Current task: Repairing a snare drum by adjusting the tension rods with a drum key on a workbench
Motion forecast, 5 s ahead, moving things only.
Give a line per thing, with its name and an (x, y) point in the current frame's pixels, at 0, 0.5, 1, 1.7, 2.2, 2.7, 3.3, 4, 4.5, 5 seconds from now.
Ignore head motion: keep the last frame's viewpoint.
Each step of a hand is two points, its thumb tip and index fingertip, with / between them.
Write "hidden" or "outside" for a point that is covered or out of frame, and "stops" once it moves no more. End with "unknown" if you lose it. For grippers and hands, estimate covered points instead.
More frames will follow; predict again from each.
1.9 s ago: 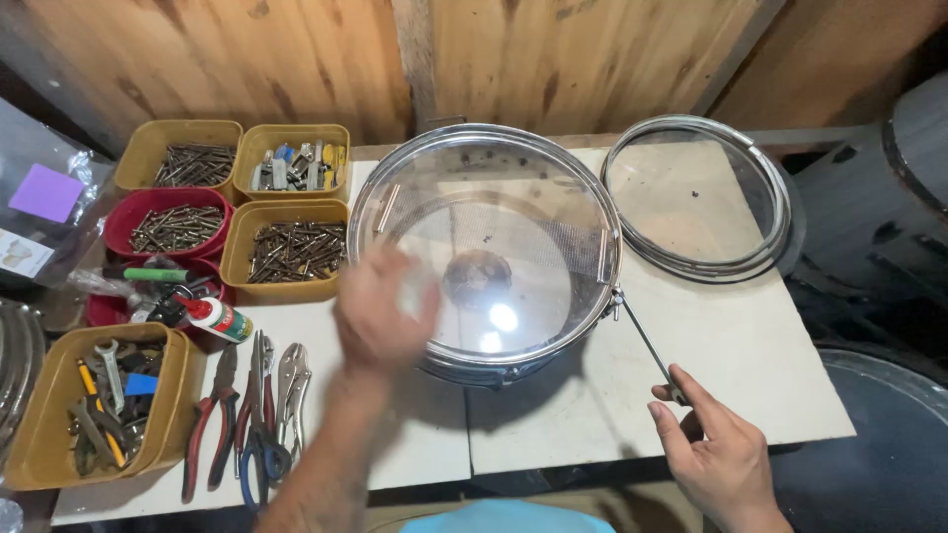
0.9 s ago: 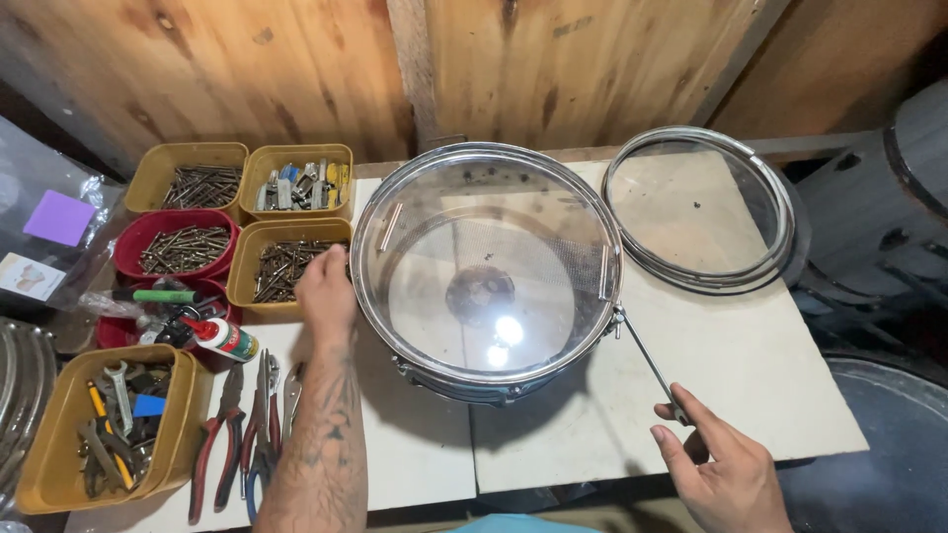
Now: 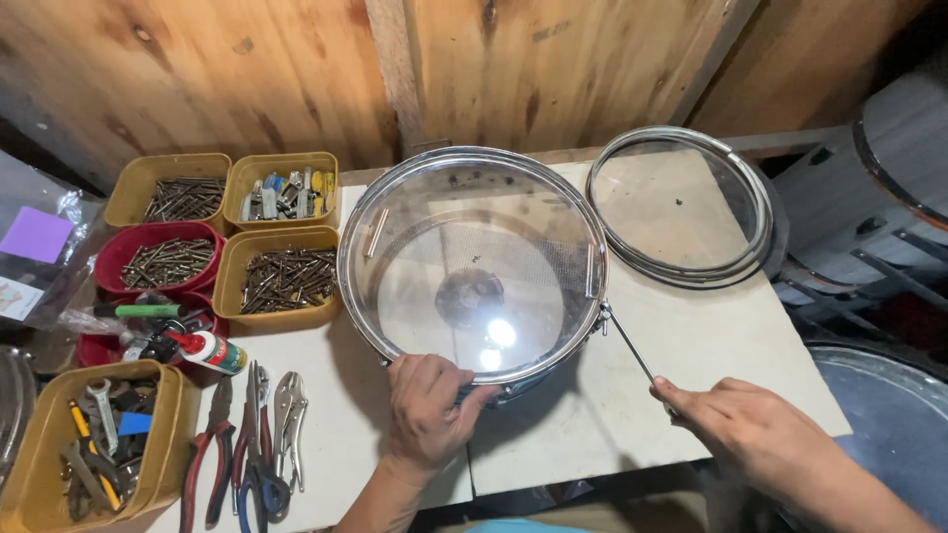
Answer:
slim metal wrench: (634, 355) (607, 362) (523, 306) (636, 280) (651, 341) (618, 361) (533, 255) (611, 268) (575, 287) (626, 304)
left hand: (499, 388)/(469, 383) (500, 384)/(466, 385) (499, 393)/(466, 382) (501, 389)/(471, 376) (502, 388)/(471, 376) (502, 390)/(470, 380) (505, 392)/(473, 381) (506, 390)/(471, 380) (503, 389)/(472, 380) (477, 397)/(436, 376)
right hand: (687, 432)/(659, 382) (600, 422)/(593, 400) (505, 316)/(519, 306) (655, 236)/(661, 242) (678, 389)/(684, 364) (629, 429)/(624, 407) (519, 260)/(537, 263) (611, 223)/(613, 220) (565, 219)/(551, 207) (596, 303)/(611, 318)

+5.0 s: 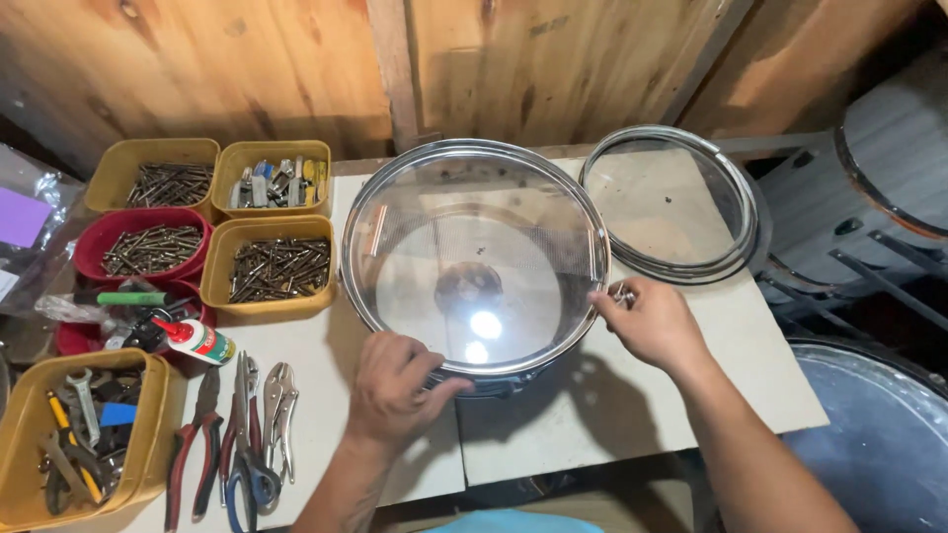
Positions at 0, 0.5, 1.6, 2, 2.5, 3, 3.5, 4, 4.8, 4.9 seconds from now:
slim metal wrench: (622, 296) (668, 225) (673, 300) (675, 328) (664, 285) (622, 329) (630, 346) (615, 355) (502, 278) (514, 252)
small metal drum key: (604, 296) hidden (588, 312) stops
left hand: (475, 387)/(434, 366) (548, 364)/(503, 380) (545, 356)/(524, 343) (544, 357)/(526, 342) (537, 359)/(524, 340) (539, 361)/(524, 342) (523, 357)/(522, 342) (508, 356)/(522, 345) (532, 360)/(519, 361) (531, 359)/(518, 359)
right hand: (593, 295)/(607, 310) (660, 213)/(652, 249) (612, 320)/(583, 322) (673, 270)/(654, 276) (735, 258)/(709, 275) (693, 373)/(655, 395) (655, 416)/(651, 372) (647, 418)/(613, 393) (491, 285)/(502, 267) (496, 265)/(512, 248)

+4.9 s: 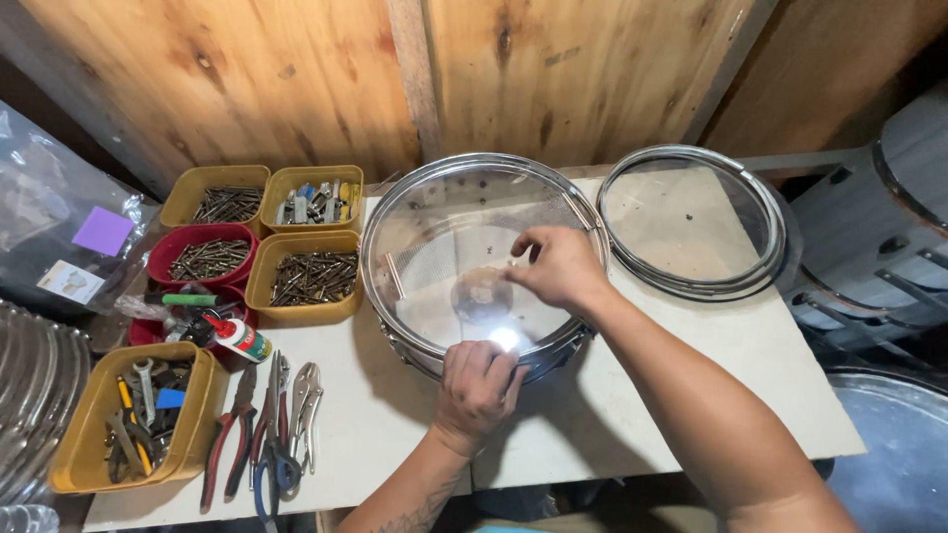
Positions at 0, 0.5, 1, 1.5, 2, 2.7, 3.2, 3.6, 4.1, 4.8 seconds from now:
slim metal wrench: (517, 262) (595, 281) (635, 302) (652, 354) (638, 348) (623, 343) (637, 329) (701, 324) (639, 321) (628, 351)
small metal drum key: (593, 318) (595, 318) (603, 327) (598, 324) (608, 312) (619, 322) (617, 319) stops
left hand: (524, 358)/(513, 358) (518, 358)/(510, 357) (527, 355)/(517, 361) (536, 353)/(518, 360) (548, 355)/(535, 347) (550, 354)/(537, 350) (552, 356)/(539, 347) (552, 355)/(539, 348) (552, 355)/(540, 349) (532, 381)/(512, 346)
right hand: (500, 273)/(515, 258) (590, 234)/(588, 230) (667, 266)/(671, 275) (685, 397)/(694, 375) (554, 449)/(547, 425) (627, 328)/(625, 316) (642, 344)/(652, 351) (693, 332)/(695, 332) (639, 332)/(644, 327) (631, 431)/(614, 403)

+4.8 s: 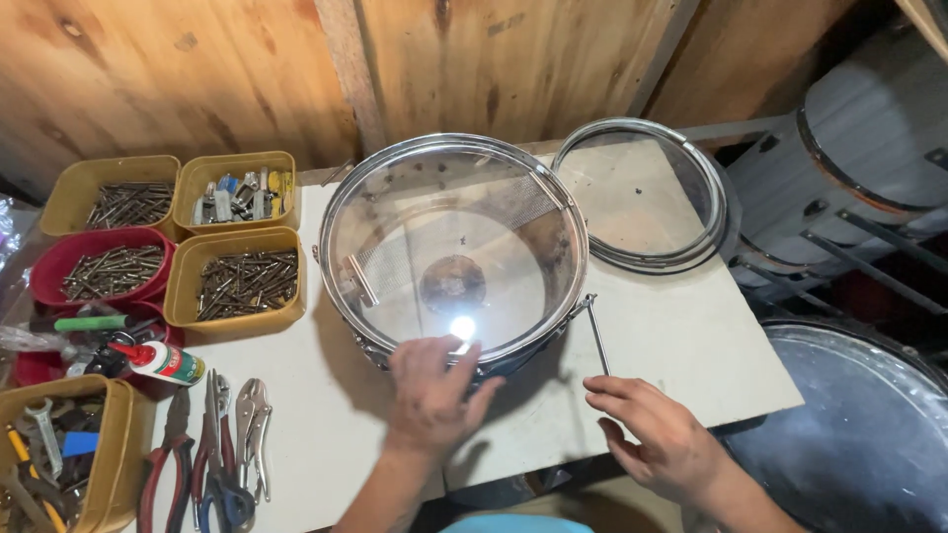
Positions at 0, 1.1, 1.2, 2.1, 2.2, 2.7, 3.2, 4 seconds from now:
slim metal wrench: (598, 342) (496, 308) (488, 305) (510, 220) (493, 231) (548, 242) (601, 253) hidden
small metal drum key: (582, 305) hidden hidden hidden hidden hidden (589, 246) (537, 352)
left hand: (502, 381)/(478, 347) (453, 373)/(405, 359) (454, 373)/(406, 360) (463, 370)/(417, 360) (464, 372)/(418, 360) (464, 371)/(420, 361) (503, 374)/(464, 367) (403, 377)/(371, 338)
right hand: (606, 423)/(589, 398) (494, 334)/(507, 321) (488, 314)/(495, 302) (504, 223)/(512, 223) (493, 231)/(499, 233) (509, 238)/(506, 234) (587, 257)/(598, 254) (539, 355)/(526, 346)

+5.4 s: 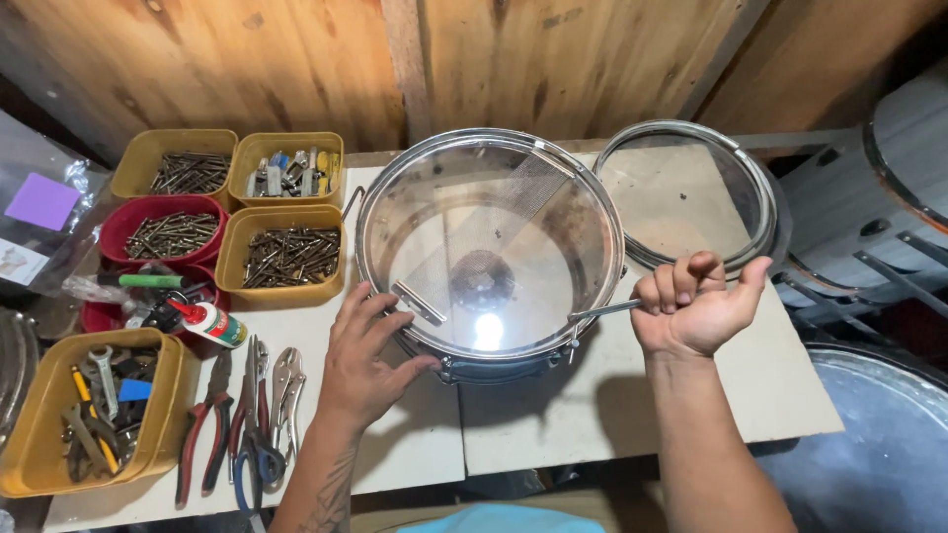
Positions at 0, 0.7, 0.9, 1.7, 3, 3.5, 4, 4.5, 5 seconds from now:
slim metal wrench: (619, 308) (610, 363) (590, 369) hidden (638, 329) (618, 378) (595, 378) (506, 338) (579, 287)
small metal drum key: (572, 345) (572, 351) (572, 348) (577, 343) (592, 336) (590, 337) (585, 329) (603, 331) (596, 328)
left hand: (443, 363)/(411, 320) (436, 363)/(411, 320) (438, 362)/(410, 321) (441, 366)/(417, 328) (467, 368)/(430, 336) (469, 367)/(430, 335) (462, 365)/(425, 337) (466, 361)/(429, 335) (467, 362)/(433, 335)
right hand: (764, 260)/(697, 263) (754, 415)/(676, 419) (620, 481)/(592, 463) (513, 412)/(491, 414) (679, 343)/(684, 323) (634, 455)/(631, 433) (592, 456)/(590, 433) (502, 345)/(518, 341) (551, 231)/(565, 217)

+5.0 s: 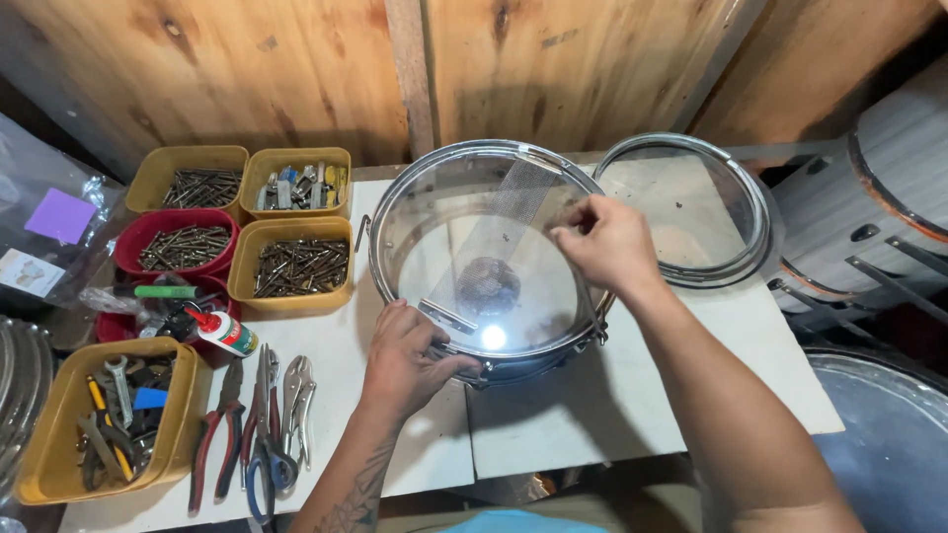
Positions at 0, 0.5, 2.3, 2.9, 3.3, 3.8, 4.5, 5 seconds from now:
slim metal wrench: (584, 290) (610, 284) hidden hidden (639, 252) hidden hidden hidden
small metal drum key: (600, 332) (601, 323) hidden (617, 297) (611, 299) (602, 302) (594, 312) (590, 311)
left hand: (478, 365)/(444, 339) (482, 369)/(445, 342) (447, 353)/(438, 325) (476, 359)/(463, 351) (531, 361)/(516, 368) (529, 353)/(517, 338) (504, 341)/(491, 337) (501, 344)/(493, 337)
right hand: (556, 237)/(569, 224) (615, 226)/(618, 221) unknown

